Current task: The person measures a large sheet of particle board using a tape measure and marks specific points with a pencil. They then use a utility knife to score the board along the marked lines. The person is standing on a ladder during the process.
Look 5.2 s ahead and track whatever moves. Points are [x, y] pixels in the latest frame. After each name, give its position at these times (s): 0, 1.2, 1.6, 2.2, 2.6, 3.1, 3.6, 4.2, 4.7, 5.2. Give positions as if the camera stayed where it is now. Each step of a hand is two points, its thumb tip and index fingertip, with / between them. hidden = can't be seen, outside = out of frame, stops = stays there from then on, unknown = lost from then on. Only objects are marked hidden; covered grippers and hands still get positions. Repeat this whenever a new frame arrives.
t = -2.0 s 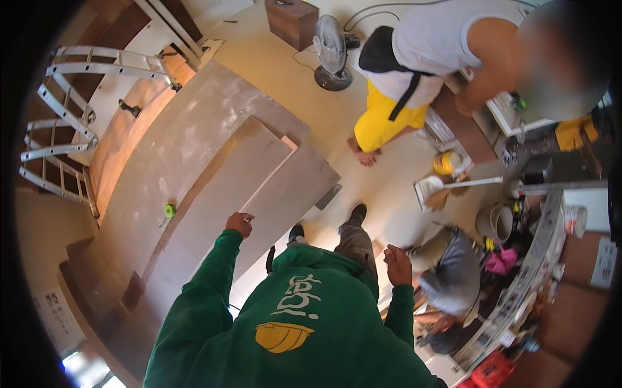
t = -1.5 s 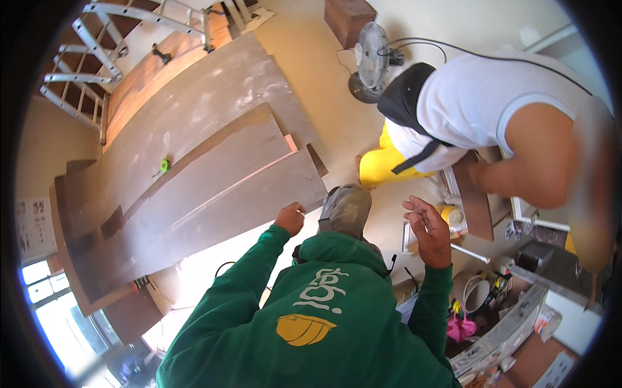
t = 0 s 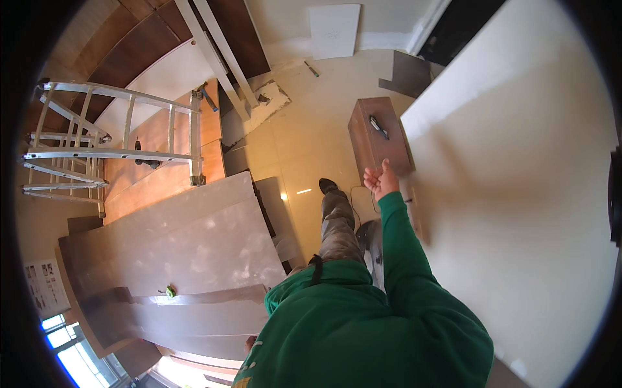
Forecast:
black and silver utility knife: [378, 127] [348, 162] [288, 197] [272, 239] [275, 298] [280, 344] [294, 334] [210, 336] [190, 339] [171, 341]
short yellow pencil: hidden hidden [321, 350] [344, 377] outside outside outside outside [168, 387] [145, 377]
left hand: [259, 337]/[260, 340] [342, 331]/[349, 329] [317, 352]/[323, 345] [339, 380]/[346, 372] outside outside outside outside outside/[170, 387] [145, 378]/[145, 374]
right hand: [386, 160]/[376, 169] [337, 148]/[339, 156] [290, 206]/[296, 204] [275, 243]/[279, 242] [281, 309]/[279, 307] [284, 350]/[282, 344] [295, 339]/[299, 338] [215, 343]/[215, 338] [202, 346]/[205, 346] [169, 345]/[173, 345]

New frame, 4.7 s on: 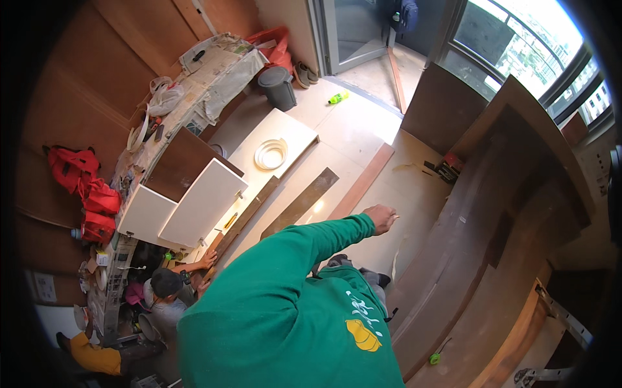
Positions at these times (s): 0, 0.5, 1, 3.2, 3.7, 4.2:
black and silver utility knife: [396, 349] [420, 338] [505, 220] [497, 293] [488, 288] [490, 266]
short yellow pencil: [394, 216] [451, 218] [503, 239] hidden hidden hidden
left hand: [392, 218]/[389, 216] [451, 219]/[452, 222] [506, 232]/[506, 239] [494, 301]/[485, 293] [487, 295]/[476, 287] [486, 266]/[477, 259]
right hand: [378, 348]/[374, 349] [419, 343]/[414, 340] [502, 236]/[497, 241] unknown

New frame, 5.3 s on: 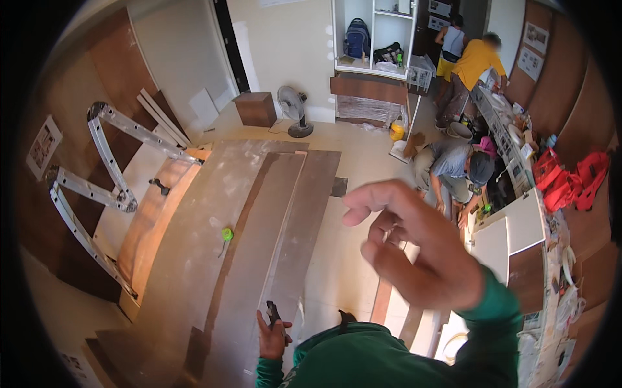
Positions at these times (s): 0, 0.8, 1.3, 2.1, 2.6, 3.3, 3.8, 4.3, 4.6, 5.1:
black and silver utility knife: [276, 319] [284, 311] [309, 296] [374, 267] [360, 227] [276, 257] [247, 325] [233, 366] outside outside
left hand: [277, 323]/[268, 314] [295, 320]/[297, 312] [270, 374]/[272, 377] [265, 351]/[266, 353] [308, 370]/[304, 364] [362, 353]/[362, 352] outside [379, 370]/[382, 366] [372, 367]/[373, 363] [412, 376]/[411, 373]
right hand: [388, 253]/[368, 213] [301, 324]/[292, 320] [312, 297]/[314, 301] [369, 277]/[378, 274] [360, 236]/[365, 238] [280, 259]/[283, 258] [258, 330]/[251, 322] [244, 366]/[238, 364] outside outside

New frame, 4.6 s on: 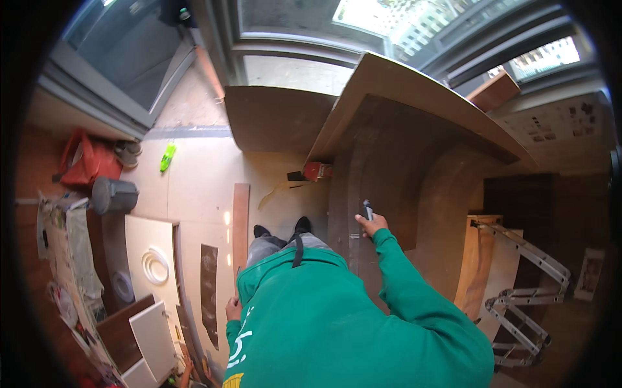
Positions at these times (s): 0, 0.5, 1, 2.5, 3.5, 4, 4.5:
black and silver utility knife: [368, 212] [347, 227] [366, 199] [362, 200] [324, 286] [335, 282] [331, 278]
wide reddish plywood plank: [494, 92] [494, 92] [494, 92] [494, 92] [483, 88] [468, 76] [492, 67]
left hand: [240, 298]/[240, 299] [195, 282]/[197, 284] [227, 230]/[227, 233] [225, 175]/[221, 178] [483, 94]/[462, 79] [461, 81]/[451, 69] [510, 54]/[505, 52]
right hand: [357, 216]/[364, 223] [343, 230]/[347, 229] [357, 199]/[360, 202] [352, 195]/[357, 205] [329, 278]/[322, 280] [340, 274]/[336, 278] [338, 271]/[328, 275]

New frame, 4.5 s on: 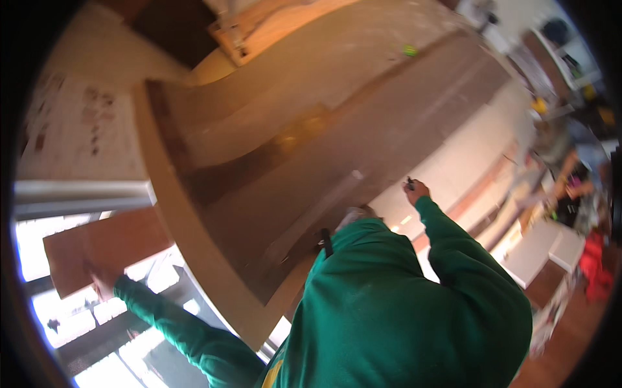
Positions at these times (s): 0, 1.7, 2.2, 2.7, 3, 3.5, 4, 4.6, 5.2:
black and silver utility knife: [411, 184] hidden hidden [526, 18] [492, 74] [458, 127] [472, 145] [476, 140] [470, 140]
wide reddish plywood plank: [109, 247] [74, 218] [199, 111] [415, 53] [434, 98] [473, 107] [466, 135] [466, 105] [459, 109]
long brown laminate sheet: [335, 155] [335, 155] [335, 155] [335, 155] [335, 155] [335, 155] [335, 155] [335, 155] [391, 126]

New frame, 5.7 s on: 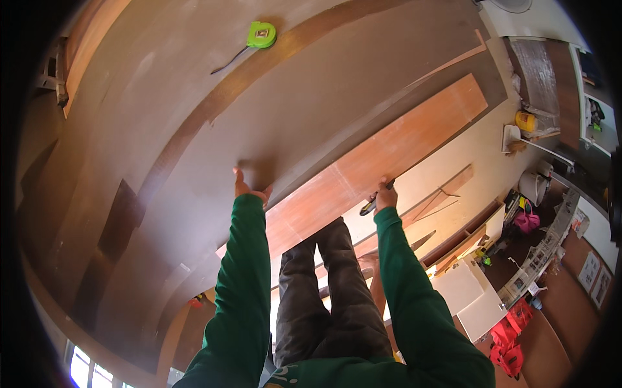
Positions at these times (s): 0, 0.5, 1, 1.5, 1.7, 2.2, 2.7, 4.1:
black and silver utility knife: [376, 198] [373, 188] [356, 159] [338, 130] [353, 148] [378, 186] [402, 233] [392, 195]
wide reddish plywood plank: [355, 173] [395, 158] stops
narrow reddish plywood plank: [479, 41] [479, 41] [285, 155] [318, 141] [337, 155] [377, 170] [418, 215] [400, 177]
long brown laminate sheet: [267, 136] [256, 130] [239, 107] [257, 101] [262, 100] [268, 96] [280, 82] [192, 67]
left hand: [235, 166]/[251, 178] [209, 192]/[219, 187] [188, 191]/[196, 181] [194, 186]/[202, 177] [203, 189]/[212, 181] [215, 181]/[225, 173] [239, 171]/[245, 169] [208, 198]/[224, 202]
right hand: [382, 176]/[377, 182] [367, 167]/[365, 169] [317, 111]/[343, 130] [315, 128]/[349, 142] [326, 149]/[354, 160] [359, 179]/[370, 169] [391, 227]/[396, 214] [385, 189]/[384, 192]

